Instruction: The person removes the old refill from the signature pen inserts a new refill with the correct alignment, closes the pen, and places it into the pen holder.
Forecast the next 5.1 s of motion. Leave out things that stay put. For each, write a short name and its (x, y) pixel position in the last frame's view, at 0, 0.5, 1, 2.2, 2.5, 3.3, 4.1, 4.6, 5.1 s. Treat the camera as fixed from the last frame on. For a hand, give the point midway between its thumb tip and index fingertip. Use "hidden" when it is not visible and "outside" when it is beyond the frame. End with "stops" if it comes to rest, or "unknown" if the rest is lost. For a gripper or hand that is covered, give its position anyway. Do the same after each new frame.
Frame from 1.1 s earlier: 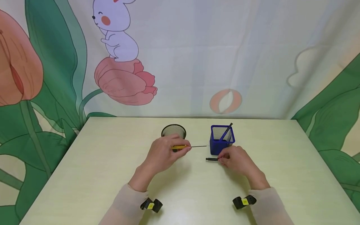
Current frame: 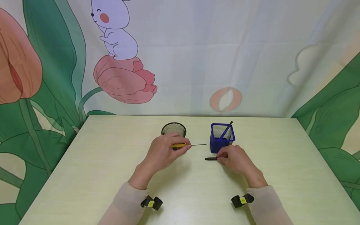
right hand: (210, 154) (210, 155) (210, 155) (208, 151) (205, 149) (202, 144) (200, 145) stops

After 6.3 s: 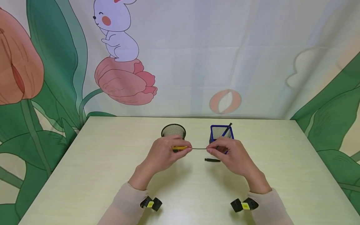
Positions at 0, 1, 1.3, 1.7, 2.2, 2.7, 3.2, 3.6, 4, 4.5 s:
thin pen refill: (197, 148) (200, 147) (201, 147) (202, 147) (206, 146) stops
right hand: (201, 147) (204, 145) (205, 145) (206, 145) (208, 144) stops

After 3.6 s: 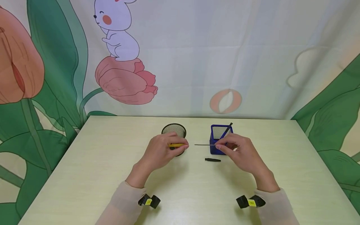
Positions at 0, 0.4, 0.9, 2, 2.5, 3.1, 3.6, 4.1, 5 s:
thin pen refill: (207, 144) (207, 145) (208, 145) (207, 145) (208, 146) (207, 148) (207, 150) (206, 151) (206, 154)
right hand: (208, 144) (209, 144) (209, 143) (209, 144) (209, 145) (209, 146) (208, 147) (208, 149) (206, 151)

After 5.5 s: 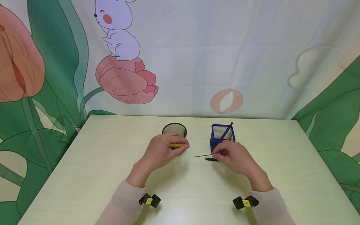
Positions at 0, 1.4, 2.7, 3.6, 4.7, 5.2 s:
yellow pen barrel: (177, 145) (177, 144) (176, 145) (176, 145) (168, 147) (168, 144)
thin pen refill: (205, 155) (203, 162) (202, 168) stops
left hand: (183, 144) (184, 143) (183, 144) (183, 144) (175, 146) (174, 143)
right hand: (205, 151) (203, 157) (202, 162) (200, 161) (197, 162) (191, 151)

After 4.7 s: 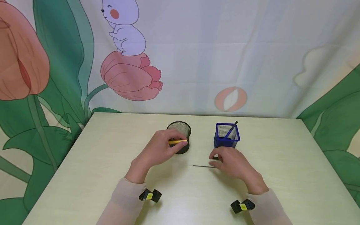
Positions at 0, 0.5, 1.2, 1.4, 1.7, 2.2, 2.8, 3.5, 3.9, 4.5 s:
yellow pen barrel: (175, 142) (175, 139) (173, 138) (173, 137) stops
left hand: (182, 140) (181, 138) (178, 135) (177, 134) stops
right hand: (203, 156) (196, 145) (191, 138) (190, 136) (185, 132) (178, 130) (173, 134) (173, 135) (175, 134) (178, 131)

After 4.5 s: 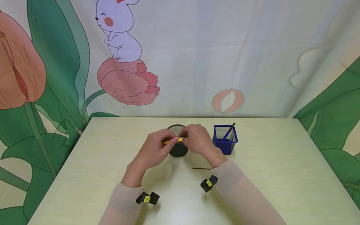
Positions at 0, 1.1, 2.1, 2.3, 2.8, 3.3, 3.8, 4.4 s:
yellow pen barrel: (169, 142) (169, 141) (171, 143) (172, 143) (175, 145) (178, 145) stops
thin pen refill: hidden (184, 136) (201, 140) (204, 141) (202, 143) (199, 144) (195, 146) (194, 146)
left hand: (174, 138) (174, 138) (178, 140) (178, 140) (180, 142) (183, 144) stops
right hand: (176, 136) (187, 134) (204, 139) (206, 139) (206, 141) (202, 142) (198, 143) (198, 145)

